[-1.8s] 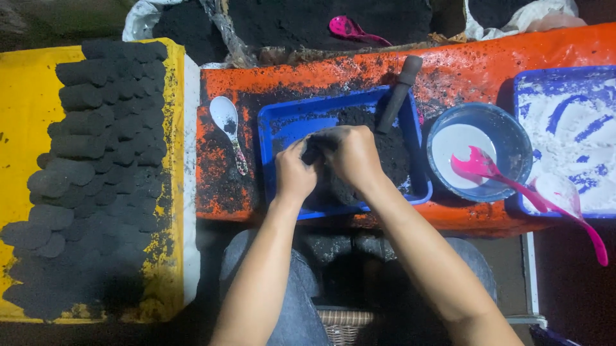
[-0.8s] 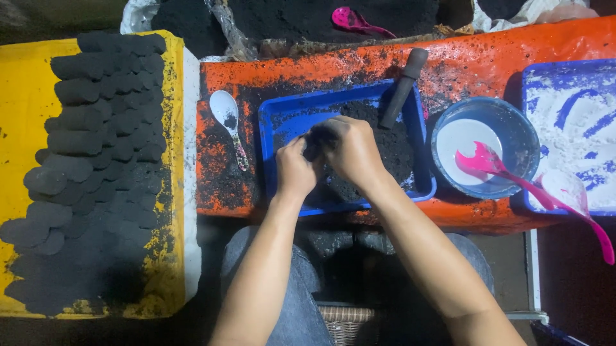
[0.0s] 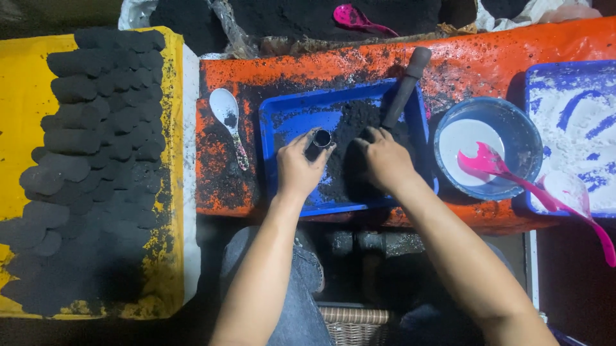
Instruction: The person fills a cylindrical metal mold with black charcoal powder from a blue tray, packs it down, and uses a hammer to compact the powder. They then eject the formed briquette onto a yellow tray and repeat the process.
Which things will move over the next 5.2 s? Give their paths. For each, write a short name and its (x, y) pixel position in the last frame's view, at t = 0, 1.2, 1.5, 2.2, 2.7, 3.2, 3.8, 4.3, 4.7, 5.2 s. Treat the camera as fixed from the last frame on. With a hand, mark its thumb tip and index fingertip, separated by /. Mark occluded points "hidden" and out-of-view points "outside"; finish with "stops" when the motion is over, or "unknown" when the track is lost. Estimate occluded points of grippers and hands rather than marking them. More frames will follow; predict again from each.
left hand: (329, 150)/(324, 132) (314, 154)/(318, 140) (314, 149)/(321, 136) (315, 151)/(319, 142) (320, 147)/(323, 134) (320, 149)/(323, 132) (329, 150)/(323, 133) (319, 153)/(318, 135) (314, 156)/(317, 133) (322, 155)/(320, 132)
right hand: (366, 176)/(359, 144) (325, 135)/(322, 124) (324, 137)/(321, 124) (323, 141)/(321, 124) (326, 141)/(321, 129) (323, 142)/(316, 130) (347, 150)/(349, 130) (326, 165)/(324, 145) (337, 167)/(332, 147) (345, 161)/(328, 143)

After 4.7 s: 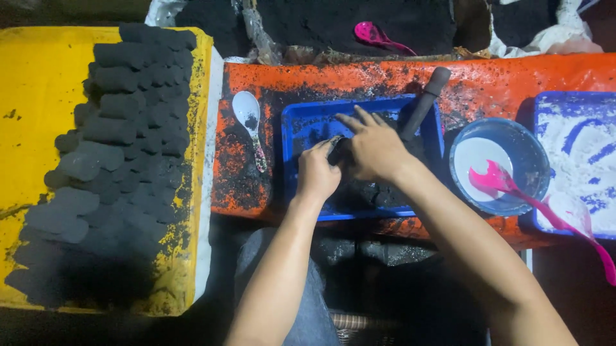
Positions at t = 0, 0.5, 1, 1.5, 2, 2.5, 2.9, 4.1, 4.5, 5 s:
cylindrical metal mold: (338, 151) (342, 151) (342, 152) (344, 153) (346, 150) (350, 150) (362, 142) (357, 161) (363, 152) (353, 136)
left hand: (336, 162)/(340, 140) (343, 161)/(344, 139) (340, 164)/(344, 140) (344, 163)/(346, 140) (351, 162)/(346, 140) (351, 161)/(347, 146) (338, 166)/(332, 153) (344, 159)/(343, 155) (339, 143)/(333, 148) (341, 165)/(333, 139)
right hand: (357, 174)/(352, 155) (365, 168)/(350, 150) (361, 165)/(357, 156) (370, 165)/(363, 149) (369, 169)/(371, 144) (348, 161)/(351, 141) (353, 156)/(361, 140) (349, 165)/(352, 147) (355, 160)/(357, 142) (346, 149)/(351, 131)

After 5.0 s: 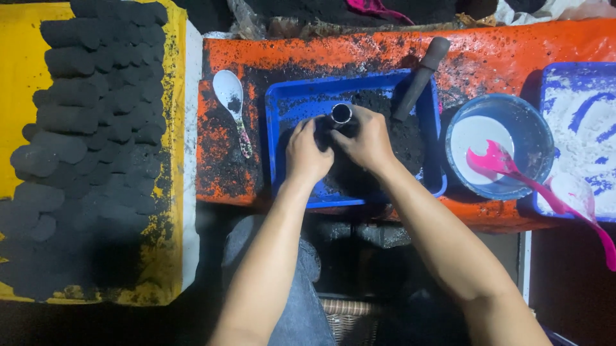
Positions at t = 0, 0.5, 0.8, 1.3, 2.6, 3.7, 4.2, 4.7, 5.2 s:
cylindrical metal mold: (340, 117) (373, 98) (371, 100) (351, 113) (332, 127) (329, 129) stops
dark tamping rod: (422, 79) (422, 79) (422, 79) (422, 79) (434, 63) (342, 99) (339, 105) (333, 110) (336, 110)
left hand: (330, 149)/(321, 121) (368, 169)/(349, 146) (353, 165)/(331, 135) (325, 154)/(332, 159) (346, 130)/(332, 114) (349, 129)/(337, 118) (347, 133)/(339, 120) (342, 127)/(337, 118) (334, 135)/(333, 125)
right hand: (332, 132)/(338, 112) (356, 115)/(367, 104) (353, 117)/(365, 108) (342, 130)/(348, 114) (421, 47)/(432, 60) (338, 113)/(340, 87) (335, 119)/(331, 96) (323, 125)/(323, 89) (333, 104)/(327, 97)

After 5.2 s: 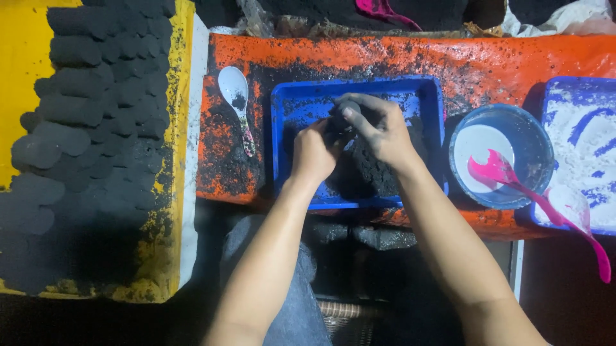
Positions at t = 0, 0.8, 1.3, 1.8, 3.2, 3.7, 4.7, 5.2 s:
dark tamping rod: (346, 114) (358, 111) (353, 117) (356, 117) hidden hidden hidden hidden
left hand: (341, 138)/(340, 128) (352, 133)/(349, 120) (347, 137)/(343, 127) (346, 137)/(344, 129) (347, 139)/(345, 126) (347, 134)/(346, 122) (349, 136)/(347, 119) (344, 140)/(344, 123)
right hand: (343, 109)/(337, 101) (345, 119)/(347, 93) (347, 114)/(343, 102) (355, 111)/(349, 105) (348, 119)/(345, 94) (351, 123)/(341, 93) (352, 126)/(356, 117) (351, 126)/(351, 123)

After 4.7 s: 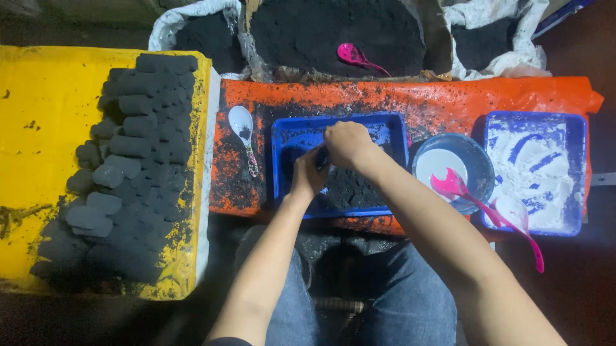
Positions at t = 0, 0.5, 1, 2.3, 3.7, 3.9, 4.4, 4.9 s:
cylindrical metal mold: (322, 158) (319, 160) (318, 161) (317, 161) (317, 158) (320, 159) (335, 175) (328, 177)
dark tamping rod: hidden hidden hidden hidden hidden hidden (345, 196) (344, 212)
left hand: (332, 160)/(330, 146) (329, 163)/(328, 149) (329, 162)/(329, 155) (327, 163)/(326, 151) (323, 160)/(326, 147) (331, 168)/(324, 149) (337, 160)/(329, 173) (325, 164)/(330, 178)
right hand: (334, 152)/(337, 144) (333, 152)/(333, 149) (334, 152)/(331, 149) (329, 153)/(329, 147) (330, 149)/(331, 147) (333, 152)/(335, 147) (353, 199)/(350, 183) (337, 216)/(346, 209)

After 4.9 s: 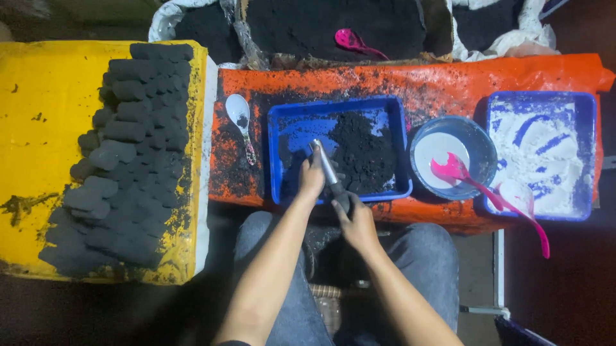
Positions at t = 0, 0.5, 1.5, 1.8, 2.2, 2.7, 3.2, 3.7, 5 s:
cylindrical metal mold: (324, 162) (323, 162) (317, 149) (320, 150) (320, 150) (320, 150) (325, 154) (317, 148) (315, 149)
dark tamping rod: (341, 197) (336, 192) (331, 179) (335, 176) (334, 178) (334, 180) (339, 163) (327, 130) (321, 125)
left hand: (321, 148)/(328, 164) (320, 145)/(328, 161) (311, 137)/(321, 151) (318, 138)/(327, 152) (320, 137)/(326, 150) (321, 130)/(329, 149) (316, 139)/(329, 154) (325, 148)/(322, 135) (328, 147)/(323, 144)
right hand: (333, 201)/(343, 194) (329, 199)/(342, 193) (324, 187)/(339, 180) (327, 185)/(340, 182) (326, 185)/(339, 183) (326, 185)/(342, 179) (320, 162)/(333, 149) (320, 138)/(326, 129) (313, 130)/(322, 116)

